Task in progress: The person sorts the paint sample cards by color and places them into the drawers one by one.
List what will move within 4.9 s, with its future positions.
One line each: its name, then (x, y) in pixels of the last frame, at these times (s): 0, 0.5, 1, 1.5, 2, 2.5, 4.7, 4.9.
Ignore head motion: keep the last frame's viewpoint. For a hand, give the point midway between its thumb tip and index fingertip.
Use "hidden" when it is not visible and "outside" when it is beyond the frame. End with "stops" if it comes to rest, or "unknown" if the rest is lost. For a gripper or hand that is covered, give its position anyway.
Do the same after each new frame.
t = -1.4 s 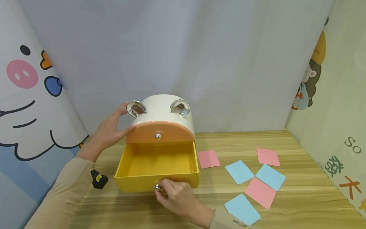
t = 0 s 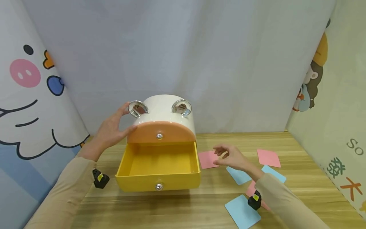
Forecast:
pink paint sample card: (209, 160) (209, 160) (208, 159) (209, 160) (211, 161) (219, 154) (177, 166) (176, 169)
right hand: (209, 153) (210, 155) (207, 156) (207, 157) (214, 152) (221, 144) (182, 153) (184, 151)

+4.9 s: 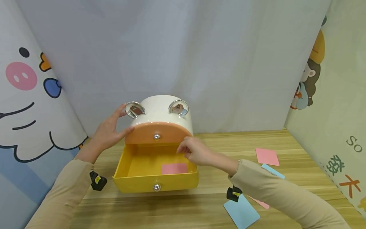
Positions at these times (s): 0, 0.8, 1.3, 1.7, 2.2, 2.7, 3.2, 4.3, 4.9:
pink paint sample card: (262, 204) (262, 204) (262, 204) (257, 191) (257, 191) (260, 194) (259, 187) (189, 143) (157, 153)
right hand: (181, 151) (213, 153) (246, 172) (254, 188) (254, 189) (260, 185) (259, 175) (196, 133) (167, 142)

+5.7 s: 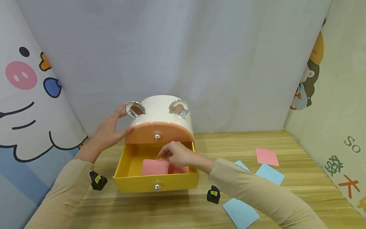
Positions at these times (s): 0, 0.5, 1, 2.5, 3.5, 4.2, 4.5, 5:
pink paint sample card: (267, 157) (267, 157) (267, 157) (263, 155) (250, 139) (207, 128) (180, 138) (153, 154)
right hand: (164, 155) (171, 153) (213, 143) (258, 155) (252, 133) (211, 119) (183, 127) (159, 141)

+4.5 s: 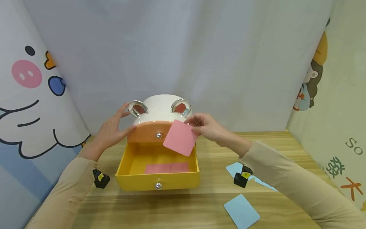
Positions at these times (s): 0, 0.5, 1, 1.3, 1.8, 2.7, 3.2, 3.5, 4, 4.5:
pink paint sample card: (181, 137) (154, 153) (142, 163) (143, 166) stops
right hand: (185, 126) (161, 140) (151, 153) (151, 155) (150, 153) (159, 169) (159, 184) (158, 185) (157, 184) (159, 176)

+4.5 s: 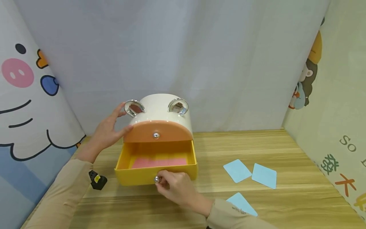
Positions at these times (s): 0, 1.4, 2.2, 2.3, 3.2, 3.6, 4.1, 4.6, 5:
yellow drawer: (157, 165) (156, 150) stops
right hand: (157, 177) (159, 150) (162, 162) stops

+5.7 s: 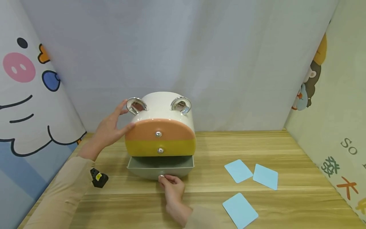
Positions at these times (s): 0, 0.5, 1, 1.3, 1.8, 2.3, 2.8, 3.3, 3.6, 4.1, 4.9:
blue paint sample card: (240, 211) (240, 211) (240, 211) (240, 211) (240, 211) (240, 211) (240, 211) (239, 210) (239, 209) (239, 209) (214, 169)
right hand: (160, 173) (161, 180) (161, 184) (161, 185) (163, 186) (195, 185) (229, 193) (234, 201) (234, 202) (233, 191) (215, 157)

